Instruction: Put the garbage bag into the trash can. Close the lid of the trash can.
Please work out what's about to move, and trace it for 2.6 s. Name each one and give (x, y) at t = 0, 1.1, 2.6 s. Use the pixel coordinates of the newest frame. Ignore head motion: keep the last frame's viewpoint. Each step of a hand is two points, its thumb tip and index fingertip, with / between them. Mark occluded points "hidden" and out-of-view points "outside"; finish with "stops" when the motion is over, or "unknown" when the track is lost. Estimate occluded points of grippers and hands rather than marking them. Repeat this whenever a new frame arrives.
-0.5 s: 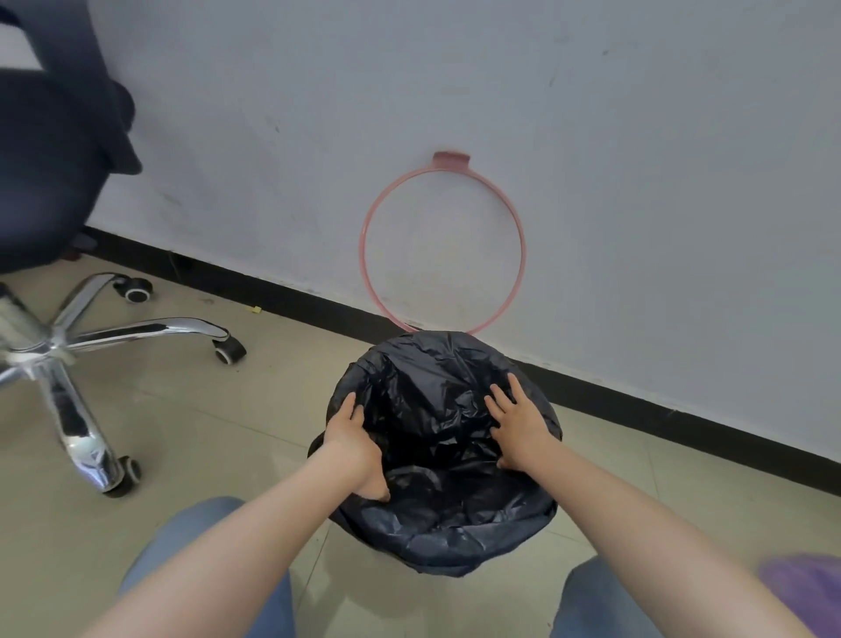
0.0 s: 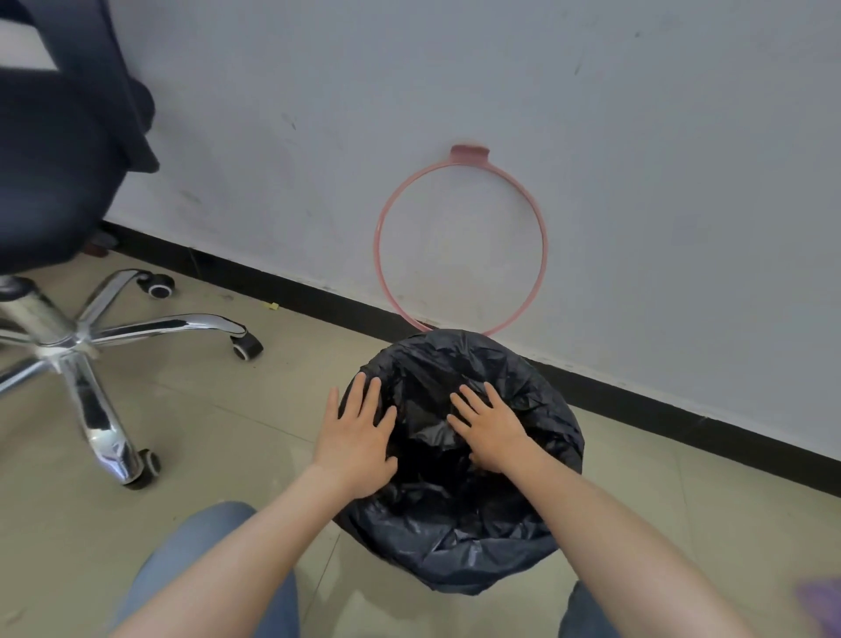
pink trash can ring lid: (461, 247) (454, 244) (461, 444)
left hand: (401, 449)/(397, 396) (406, 442)/(399, 379) (355, 379)/(352, 359)
right hand: (465, 445)/(446, 406) (491, 302)/(492, 301) (468, 580)/(467, 530)

